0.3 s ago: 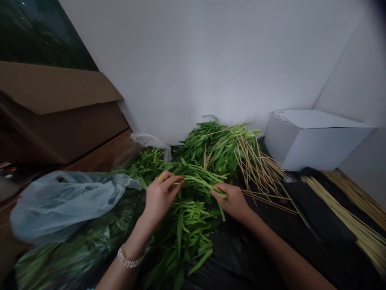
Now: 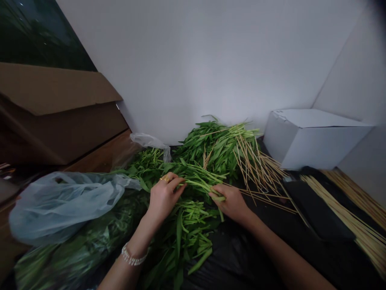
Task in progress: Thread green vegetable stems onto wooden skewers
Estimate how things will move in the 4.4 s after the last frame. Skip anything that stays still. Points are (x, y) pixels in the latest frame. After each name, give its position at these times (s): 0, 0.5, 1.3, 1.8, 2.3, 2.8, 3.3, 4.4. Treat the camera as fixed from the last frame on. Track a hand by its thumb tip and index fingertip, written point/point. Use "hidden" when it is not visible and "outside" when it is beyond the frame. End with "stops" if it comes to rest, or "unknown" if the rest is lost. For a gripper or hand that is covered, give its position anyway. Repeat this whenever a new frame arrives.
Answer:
small bunch of leafy green stems: (199, 185) (198, 188) (201, 189) (199, 171) (206, 185) (218, 185) (223, 186) (223, 173)
left hand: (184, 184)/(184, 181) (181, 185)/(184, 187) (192, 188)/(198, 183) (179, 176)/(184, 171) (190, 188)/(191, 193) (195, 183)/(196, 179) (205, 193)/(207, 194) (199, 184)/(198, 165)
right hand: (211, 194)/(212, 197) (210, 198)/(214, 202) (212, 195)/(210, 197) (224, 177)/(222, 175) (217, 182)/(215, 181) (235, 172)/(235, 179) (236, 171)/(235, 175) (241, 165)/(234, 165)

